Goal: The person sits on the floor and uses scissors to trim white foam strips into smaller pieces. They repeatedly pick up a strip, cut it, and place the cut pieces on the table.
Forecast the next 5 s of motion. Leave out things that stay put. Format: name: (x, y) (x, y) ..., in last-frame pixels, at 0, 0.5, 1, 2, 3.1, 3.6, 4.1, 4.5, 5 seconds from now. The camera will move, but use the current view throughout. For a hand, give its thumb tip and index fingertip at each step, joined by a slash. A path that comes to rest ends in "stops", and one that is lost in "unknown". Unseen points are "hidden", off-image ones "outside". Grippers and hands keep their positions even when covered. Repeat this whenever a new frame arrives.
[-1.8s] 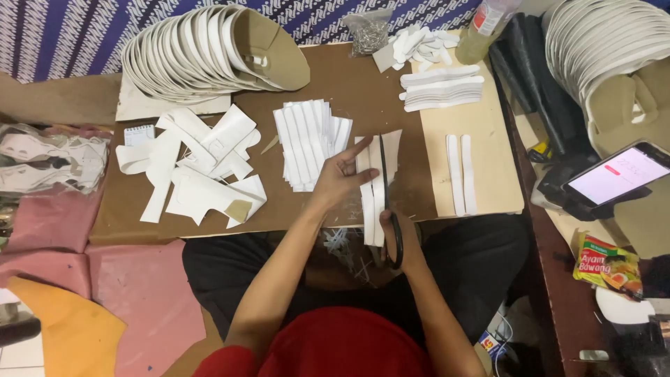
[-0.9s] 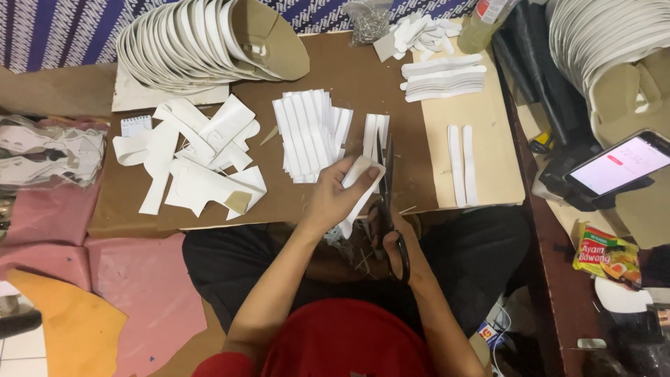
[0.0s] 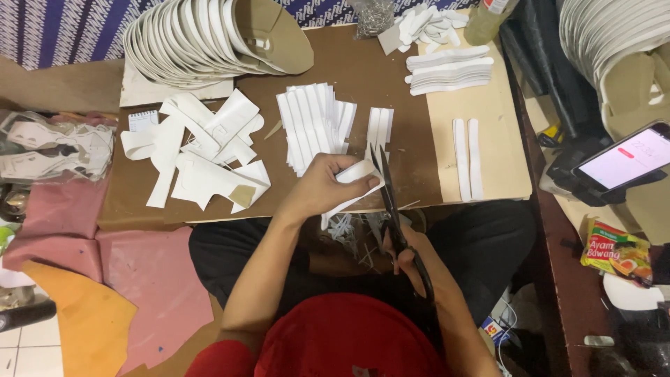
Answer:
white foam strip: (351, 186) (348, 185) (360, 172) (371, 145) (378, 156) (373, 143) (374, 148) (374, 148) (382, 168)
left hand: (376, 181)/(369, 186) (370, 190)/(359, 190) (369, 149)/(356, 102) (381, 184)/(370, 148) (386, 196)/(387, 147) (381, 184)/(381, 139) (382, 188)/(381, 143) (383, 187)/(380, 139) (385, 214)/(380, 138)
right hand: (382, 253)/(374, 254) (395, 260)/(394, 266) (419, 262)/(403, 273) (384, 250)/(373, 259) (404, 270)/(383, 273) (402, 267)/(376, 264) (394, 265)/(384, 270) (393, 262)/(384, 271) (400, 263)/(375, 262)

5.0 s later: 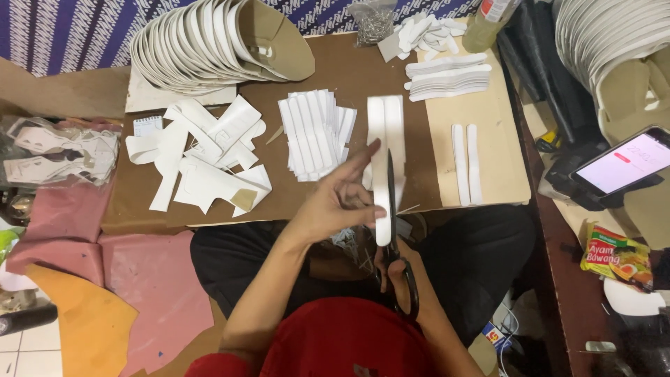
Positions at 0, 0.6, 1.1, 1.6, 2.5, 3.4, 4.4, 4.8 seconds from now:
large black scissors: (393, 225) (389, 223) (393, 222) (391, 220) (392, 206) (384, 185) (388, 184) (392, 181)
white foam strip: (379, 173) (377, 195) (380, 199) (379, 202) (380, 210) (360, 185) (361, 160) (357, 151)
left hand: (382, 218)/(377, 143) (381, 194)/(373, 150) (385, 201)/(377, 154) (383, 202)/(375, 154) (382, 192)/(375, 154) (374, 144)/(376, 151) (381, 147)/(384, 148) (382, 147)/(382, 148)
right hand: (397, 267)/(374, 266) (393, 265)/(365, 224) (392, 263)/(374, 211) (379, 246)/(371, 236) (391, 230)/(368, 201) (393, 208)/(368, 214) (393, 201)/(374, 220) (401, 199)/(386, 216)

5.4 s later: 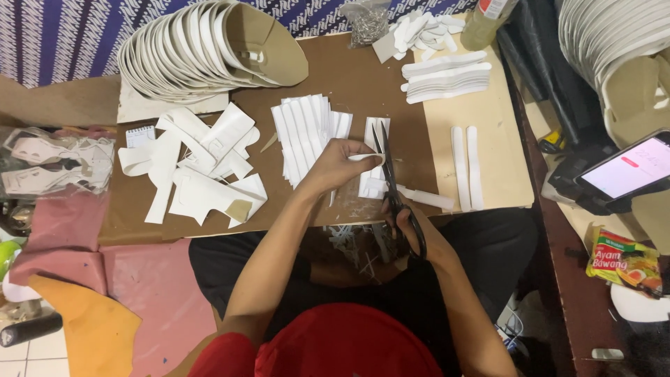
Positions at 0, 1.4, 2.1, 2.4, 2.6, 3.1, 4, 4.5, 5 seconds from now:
large black scissors: (393, 188) (433, 182) (504, 176) (506, 163) (504, 160) (501, 137) (495, 136) (439, 172) (447, 172)
white foam strip: (356, 159) (394, 191) (479, 168) (481, 157) (481, 156) (481, 150) (488, 165) stops
white foam strip: (424, 197) (424, 197) (424, 197) (424, 197) (424, 197) (424, 197) (424, 197) (424, 192) (402, 176)
left hand: (382, 159)/(382, 158) (391, 173)/(392, 164) (471, 159)/(463, 157) (473, 146)/(464, 149) (472, 147)/(462, 153) (459, 154)/(443, 157) (464, 157)/(458, 163) (415, 183)/(416, 176) (396, 219)/(397, 216)
right hand: (407, 210)/(383, 214) (393, 205)/(414, 207) (472, 194)/(494, 200) (477, 181)/(498, 187) (477, 180)/(495, 186) (484, 165)/(504, 161) (484, 161)/(508, 157) (441, 203)/(455, 183) (425, 197)/(447, 197)

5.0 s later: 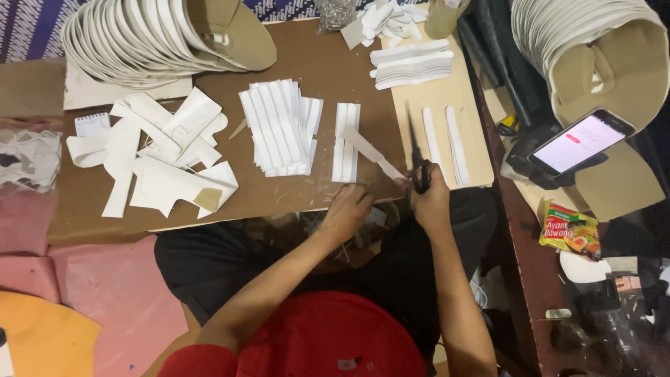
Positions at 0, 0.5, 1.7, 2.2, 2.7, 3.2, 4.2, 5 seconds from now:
large black scissors: (417, 155) (426, 167) (377, 184) (408, 190) (445, 157) (354, 234) (357, 229) (359, 228)
white foam strip: (375, 156) (360, 151) (304, 174) (320, 192) (336, 196) (316, 137) (329, 154) (333, 157)
left hand: (369, 203)/(371, 200) (376, 208)/(383, 199) (333, 178)/(330, 150) (317, 152)/(320, 149) (347, 214)/(351, 200) (333, 176)/(329, 139) (341, 193)/(339, 159) (345, 192)/(344, 156)
right hand: (397, 180)/(417, 179) (381, 187)/(405, 189) (338, 210)/(357, 203) (369, 213)/(391, 210) (407, 158)/(420, 163) (348, 265)/(344, 254) (363, 267)/(344, 264) (344, 258)/(348, 271)

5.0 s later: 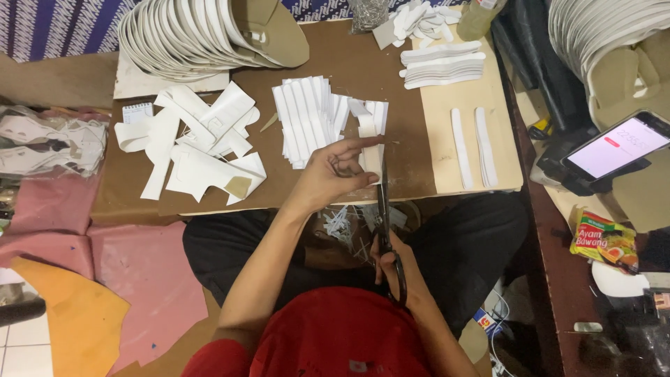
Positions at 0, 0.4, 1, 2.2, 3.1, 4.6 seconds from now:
large black scissors: (384, 218) (386, 219) (384, 217) (388, 220) (407, 213) (389, 218)
white foam strip: (368, 138) (372, 140) (369, 146) (373, 146) (379, 158) (377, 191)
left hand: (373, 181)/(374, 146) (376, 183)/(377, 146) (369, 176)/(366, 134) (381, 188)/(382, 138) (387, 211)/(384, 142) (383, 195)/(379, 143)
right hand: (368, 244)/(371, 261) (392, 253)/(375, 259) (383, 249)/(380, 266) (389, 250)/(381, 261) (391, 224)/(385, 234) (376, 244)/(368, 233)

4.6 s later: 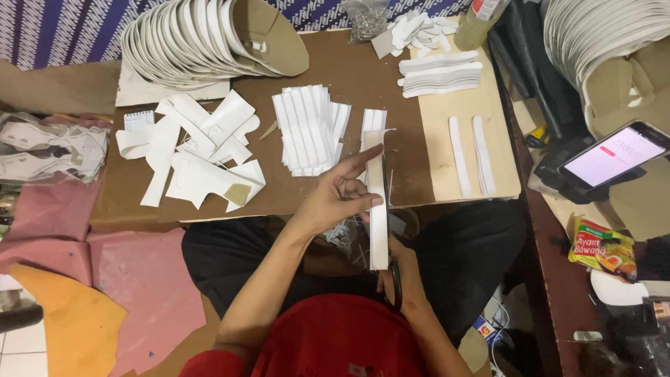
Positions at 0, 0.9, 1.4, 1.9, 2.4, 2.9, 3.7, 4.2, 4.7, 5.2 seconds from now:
white foam strip: (376, 199) (380, 219) (374, 221) (371, 227) (359, 215) (356, 195) (360, 185) (347, 134) (361, 148) (372, 153)
left hand: (382, 204)/(377, 152) (382, 200)/(377, 159) (384, 195)/(376, 151) (387, 195)/(382, 194) (387, 190)/(384, 197) (379, 193)/(379, 194) (375, 188)/(369, 185) (379, 180)/(361, 158) (380, 187)/(364, 161) (379, 191)/(373, 158)
right hand: (375, 252)/(367, 241) (385, 248)/(371, 255) (383, 249)/(367, 249) (391, 240)/(366, 214) (392, 251)/(370, 247) (387, 259)/(368, 253) (400, 264)/(386, 271) (385, 249)/(366, 260) (380, 246)/(365, 230) (391, 248)/(366, 257)

